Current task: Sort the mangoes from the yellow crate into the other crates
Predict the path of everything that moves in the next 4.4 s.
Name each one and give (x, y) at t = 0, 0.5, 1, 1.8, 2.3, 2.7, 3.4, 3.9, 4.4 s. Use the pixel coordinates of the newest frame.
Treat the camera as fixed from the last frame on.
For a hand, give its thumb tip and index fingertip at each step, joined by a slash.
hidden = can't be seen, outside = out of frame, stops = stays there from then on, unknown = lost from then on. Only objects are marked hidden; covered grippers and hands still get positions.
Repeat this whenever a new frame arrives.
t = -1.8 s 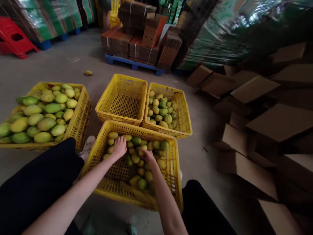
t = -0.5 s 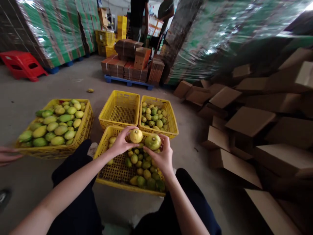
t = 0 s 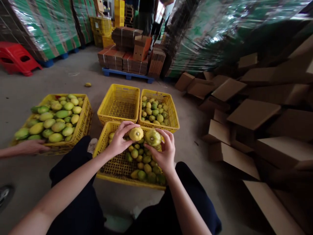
yellow ridged mango: (136, 134) (138, 134) (126, 134) (130, 141) (128, 140) (134, 142) (151, 136) (150, 139) (151, 141)
green-yellow mango: (153, 138) (152, 137) (147, 143) (152, 146) (148, 140) (141, 133) (136, 131) (129, 131) (132, 137)
left hand: (138, 138)/(139, 127) (135, 134)/(138, 129) (128, 123)/(133, 128) (132, 123)/(137, 136) (130, 126)/(135, 130) (134, 129)/(139, 124) (140, 141)/(138, 123) (128, 123)/(136, 122) (129, 125)/(135, 123)
right hand: (146, 142)/(154, 130) (156, 134)/(153, 135) (150, 135)/(143, 136) (160, 133)/(150, 138) (157, 132)/(150, 130) (124, 148)/(133, 133) (143, 141)/(154, 131) (154, 135)/(149, 131) (157, 130)/(149, 130)

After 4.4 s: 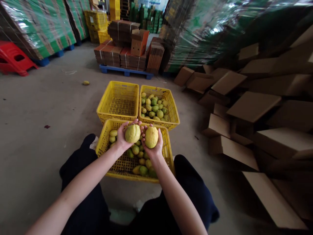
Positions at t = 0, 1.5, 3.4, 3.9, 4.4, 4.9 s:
yellow ridged mango: (151, 137) hidden (116, 98) stops
green-yellow mango: (133, 133) (104, 117) hidden hidden hidden hidden
bumpy green mango: (111, 153) (111, 153) (111, 153) (112, 157) (141, 135) (159, 135)
left hand: (129, 122)/(135, 120) (97, 113)/(101, 106) unknown

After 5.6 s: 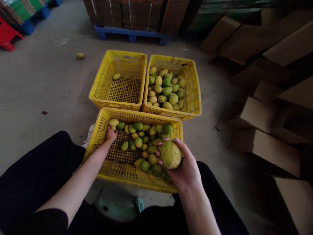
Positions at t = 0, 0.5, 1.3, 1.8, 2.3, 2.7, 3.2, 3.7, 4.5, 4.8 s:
pale yellow-green mango: (113, 128) (115, 130) (127, 128) (103, 158) (98, 170) (86, 192) (100, 153) (70, 195) (93, 145) (100, 144)
left hand: (116, 133)/(112, 127) (118, 133)/(113, 130) (131, 128)/(130, 116) (125, 152)/(129, 119) (124, 156)/(127, 124) (121, 167)/(119, 126) (104, 126)/(126, 122) (107, 131)/(116, 137) (98, 117)/(111, 117) (106, 124)/(121, 122)
right hand: (174, 137)/(166, 139) (173, 143)/(165, 144) (162, 139)/(160, 130) (144, 150)/(160, 129) (141, 167)/(165, 139) (143, 172)/(163, 144) (165, 152)/(146, 136) (123, 175)/(144, 145) (158, 138)/(140, 139) (154, 134)/(140, 135)

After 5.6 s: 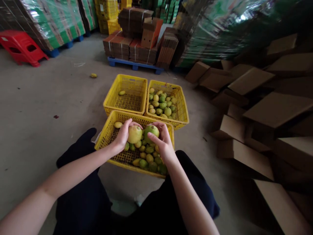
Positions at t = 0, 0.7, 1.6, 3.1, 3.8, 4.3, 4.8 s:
bumpy green mango: (151, 133) (151, 133) (154, 132) (139, 114) (123, 102) stops
pale yellow-green mango: (134, 134) (131, 127) (129, 125) (110, 110) (131, 147) (156, 122) hidden
left hand: (131, 119)/(139, 125) (128, 116)/(133, 120) (128, 113)/(135, 114) (104, 107)/(107, 101) (131, 138)/(132, 138) (153, 111)/(153, 114) (124, 137)/(122, 138)
right hand: (147, 132)/(153, 125) (156, 121)/(149, 124) (160, 126)/(156, 125) (139, 113)/(136, 113) (203, 124)/(208, 121) (208, 134)/(213, 132) (194, 133)/(198, 131)

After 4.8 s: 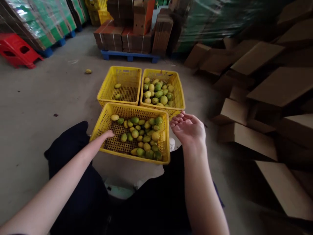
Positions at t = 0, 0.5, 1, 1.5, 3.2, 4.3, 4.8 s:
smooth yellow mango: (115, 117) (117, 117) (117, 118) (120, 103) (111, 107) (119, 106) (119, 106)
pointed green mango: hidden hidden hidden hidden (144, 134) (139, 108) (140, 112)
left hand: (121, 128)/(119, 129) (117, 122)/(117, 117) (120, 119)/(117, 116) (114, 103)/(124, 102) (108, 97)/(115, 101) (126, 118)/(117, 100) (119, 100)/(126, 106)
right hand: (182, 115)/(186, 112) (176, 115)/(180, 110) (175, 114)/(177, 111) (161, 108)/(162, 107) (135, 131)/(140, 130) (138, 113)/(141, 102) (141, 107)/(145, 107)

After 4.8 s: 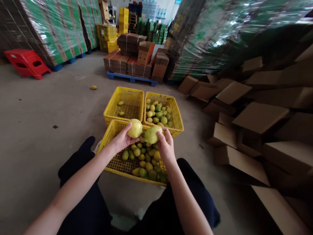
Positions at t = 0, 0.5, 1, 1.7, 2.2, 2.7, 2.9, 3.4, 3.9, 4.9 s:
smooth yellow mango: (135, 128) (132, 129) (143, 135) (148, 136) (157, 133) (159, 133) (158, 130) (158, 143) (154, 146) (195, 142)
pointed green mango: (153, 134) (146, 137) (144, 133) (141, 128) (143, 133) (144, 132) (140, 132) (129, 132) (131, 141) (130, 218)
left hand: (136, 123)/(139, 127) (128, 118)/(137, 124) (140, 131)/(143, 127) (143, 129)/(143, 126) (146, 141)/(142, 127) (145, 138)/(143, 124) (137, 125)/(140, 125) (127, 117)/(133, 124) (132, 122)/(135, 134) (143, 222)/(144, 211)
right hand: (156, 131)/(157, 130) (152, 129)/(146, 126) (138, 139)/(140, 129) (144, 142)/(145, 127) (151, 137)/(159, 124) (151, 139)/(159, 125) (155, 136)/(161, 124) (166, 128)/(154, 135) (159, 129)/(148, 138) (198, 140)/(191, 133)

